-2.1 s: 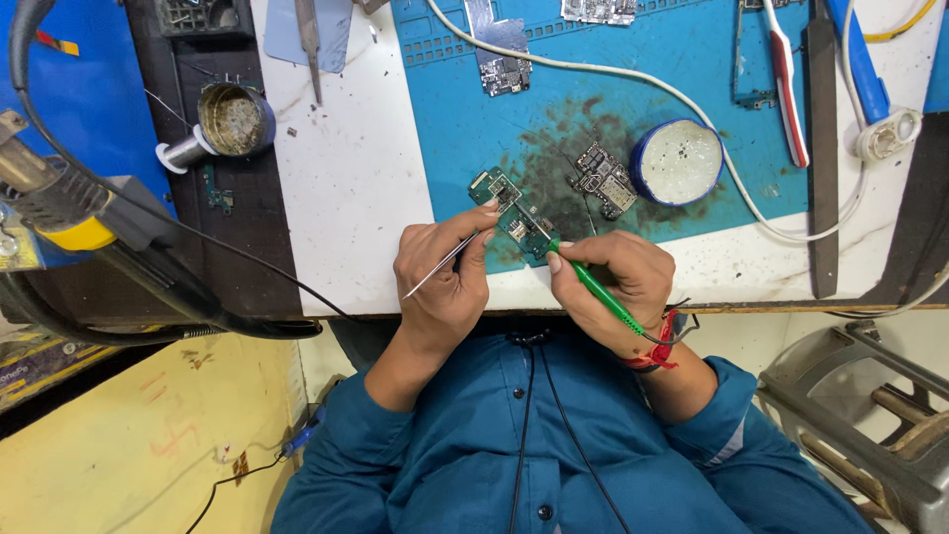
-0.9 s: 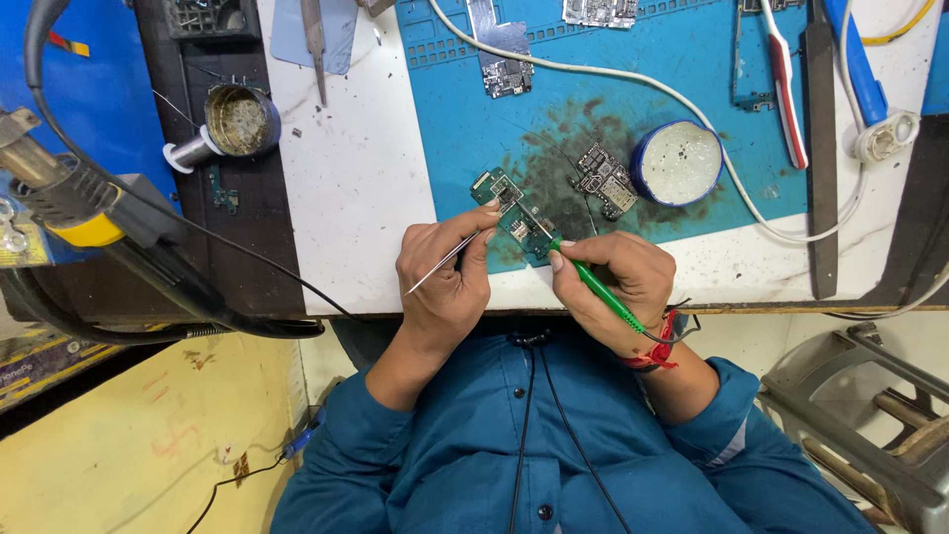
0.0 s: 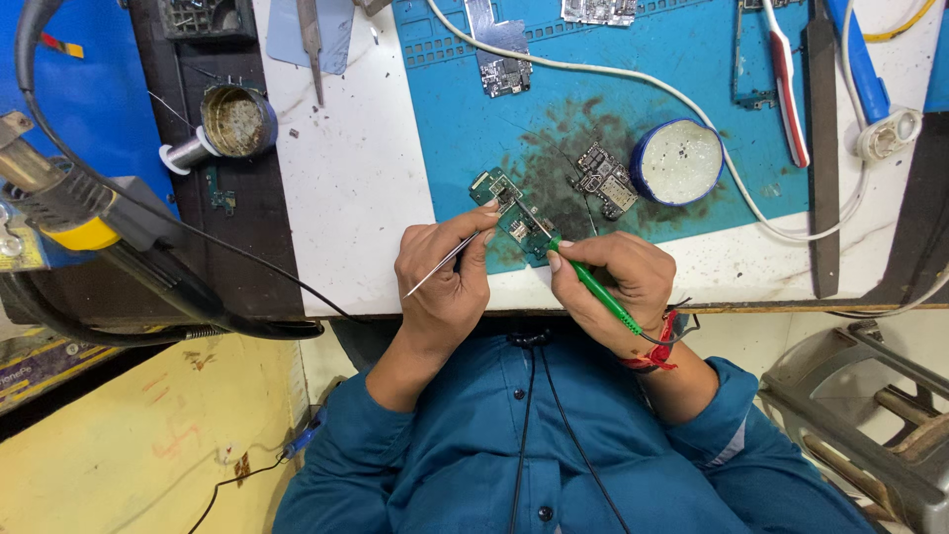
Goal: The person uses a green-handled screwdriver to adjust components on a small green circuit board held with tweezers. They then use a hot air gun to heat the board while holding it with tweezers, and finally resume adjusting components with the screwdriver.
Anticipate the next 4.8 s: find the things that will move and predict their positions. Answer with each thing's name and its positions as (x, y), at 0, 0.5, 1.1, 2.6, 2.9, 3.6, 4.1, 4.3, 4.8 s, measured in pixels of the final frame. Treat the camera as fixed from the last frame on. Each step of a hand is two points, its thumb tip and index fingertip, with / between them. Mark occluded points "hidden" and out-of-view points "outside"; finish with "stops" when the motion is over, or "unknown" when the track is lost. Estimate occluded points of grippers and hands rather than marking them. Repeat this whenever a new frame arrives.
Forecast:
metal tweezers: (451, 255) (450, 256) (451, 256) (451, 253) (453, 254) (453, 258) (448, 264) (477, 285) (643, 317)
left hand: (491, 231)/(493, 218) (492, 229)/(492, 219) (491, 229)/(493, 218) (491, 237)/(488, 218) (494, 237)/(489, 220) (500, 237)/(495, 221) (498, 243)/(492, 226) (531, 265)/(524, 250) (550, 469)/(507, 360)
right hand: (556, 257)/(566, 249) (556, 257)/(567, 250) (555, 259)/(567, 250) outside outside unknown

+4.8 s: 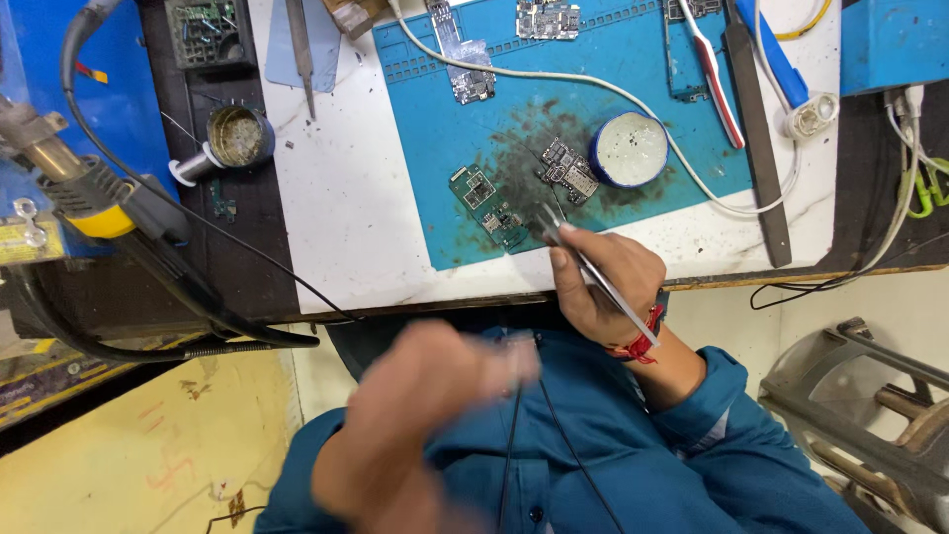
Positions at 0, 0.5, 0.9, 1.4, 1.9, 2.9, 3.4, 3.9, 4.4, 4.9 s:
metal tweezers: (598, 276) (585, 271) (535, 238) (537, 234) (491, 305) (569, 232) (541, 223) (552, 223) (563, 217) (563, 216)
black and yellow hot air gun: (104, 220) (104, 220) (104, 220) (100, 223) (339, 197) (394, 223) (403, 129) (415, 122) stops
left hand: (509, 386)/(465, 290) (380, 360)/(334, 309) (262, 371)/(209, 360) (193, 282)/(165, 274) (343, 292)/(298, 265) (285, 286)/(281, 250) (341, 3)/(347, 57) (375, 9)/(375, 63) (370, 8)/(373, 63) (366, 10)/(371, 66)
right hand: (553, 249)/(561, 226) (556, 246)/(556, 228) (492, 255)/(513, 204) (506, 243)/(511, 206) (487, 312)/(472, 309) (518, 246)/(538, 209) (508, 233)/(515, 194) (526, 228)/(553, 174) (547, 217)/(568, 196) (547, 217)/(566, 196)

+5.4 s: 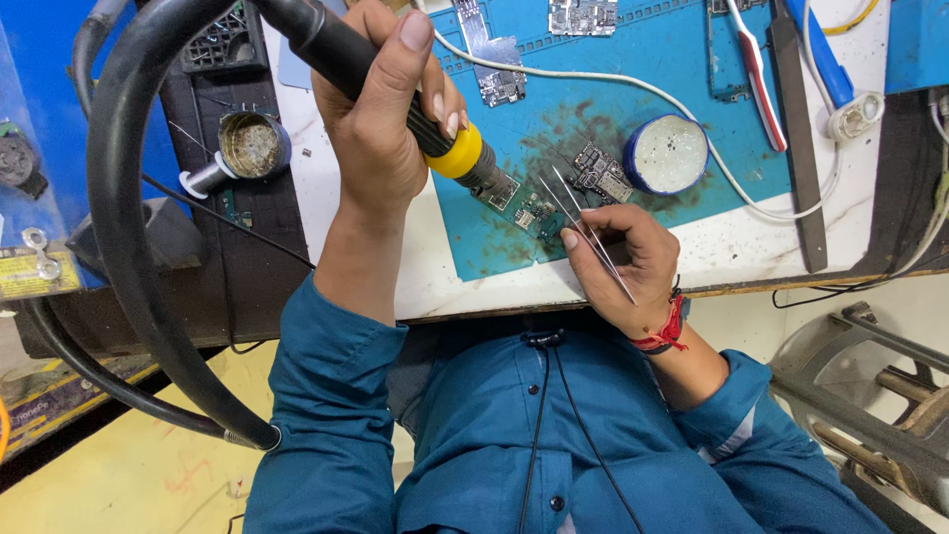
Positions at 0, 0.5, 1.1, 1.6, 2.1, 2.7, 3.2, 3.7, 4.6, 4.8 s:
metal tweezers: (587, 236) (587, 237) (585, 239) (586, 240) (585, 241) (585, 241) (600, 238) (581, 242) (570, 243) (569, 243)
right hand: (571, 234)/(587, 216) (569, 235)/(585, 217) (568, 236)/(582, 218) (569, 237)/(582, 219) (568, 238)/(581, 221) (568, 239)/(581, 221) (576, 237)/(587, 220) (560, 244)/(570, 228) (550, 244)/(558, 229) (549, 245)/(557, 228)

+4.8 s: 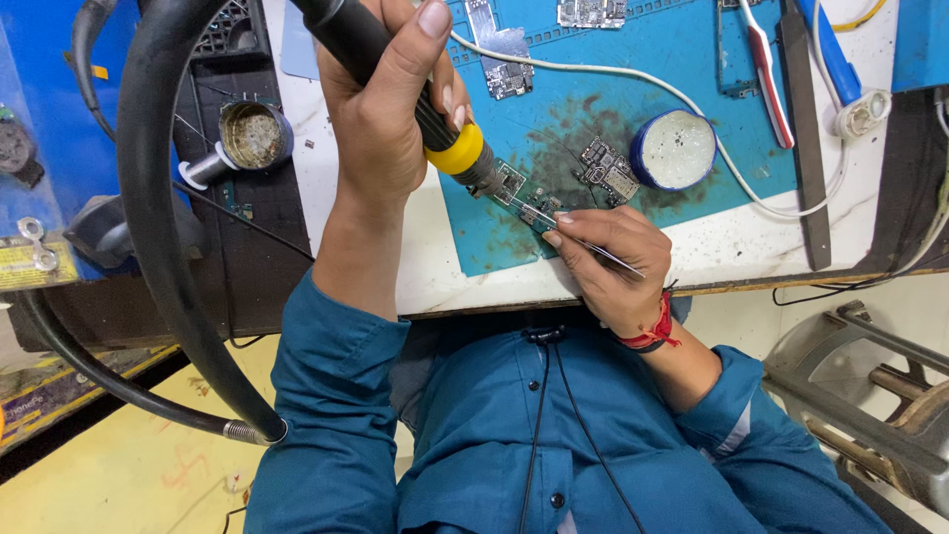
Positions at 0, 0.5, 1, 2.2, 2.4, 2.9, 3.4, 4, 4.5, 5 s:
metal tweezers: (575, 237) (575, 234) (574, 234) (575, 232) (575, 231) (579, 228) (612, 237) (610, 245) (583, 230) (582, 229)
right hand: (554, 239)/(563, 222) (556, 238)/(563, 218) (556, 236)/(564, 216) (554, 234)/(564, 215) (556, 234)/(564, 215) (559, 232)/(567, 213) (578, 228)/(589, 218) (579, 230)/(591, 228) (563, 233)/(569, 216) (563, 233)/(570, 215)

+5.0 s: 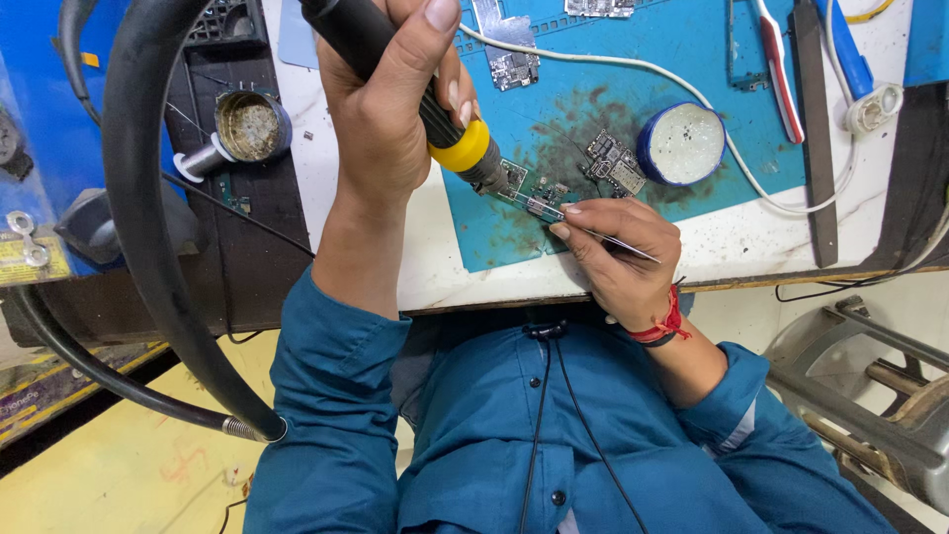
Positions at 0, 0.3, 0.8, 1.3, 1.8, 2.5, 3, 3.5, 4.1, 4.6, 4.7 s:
metal tweezers: (584, 228) (584, 229) (584, 227) (584, 226) (583, 224) (596, 222) (610, 203) (612, 218) (612, 237) (622, 242) (631, 246)
black and yellow hot air gun: (461, 145) (462, 147) (462, 149) (461, 150) (461, 147) (461, 146) (461, 146) (321, 373) (118, 216) (126, 250) (126, 250)
left hand: (440, 25)/(439, 64) (439, 25)/(434, 69) (441, 39)/(429, 75) (439, 39)/(430, 75) (439, 39)/(429, 73) (436, 38)/(427, 74) (407, 42)/(407, 74) (123, 530)/(201, 410) (104, 318)/(84, 266) (334, 311)/(348, 290) (436, 274)/(429, 249)
right hand: (565, 232)/(572, 213) (566, 231)/(571, 213) (565, 230)/(571, 212) (565, 230)/(570, 212) (562, 228)/(569, 209) (572, 222)/(582, 204) (585, 204)/(598, 184) (588, 223)/(604, 201) (585, 241)/(598, 221) (602, 245)/(614, 223) (613, 246)/(625, 224)

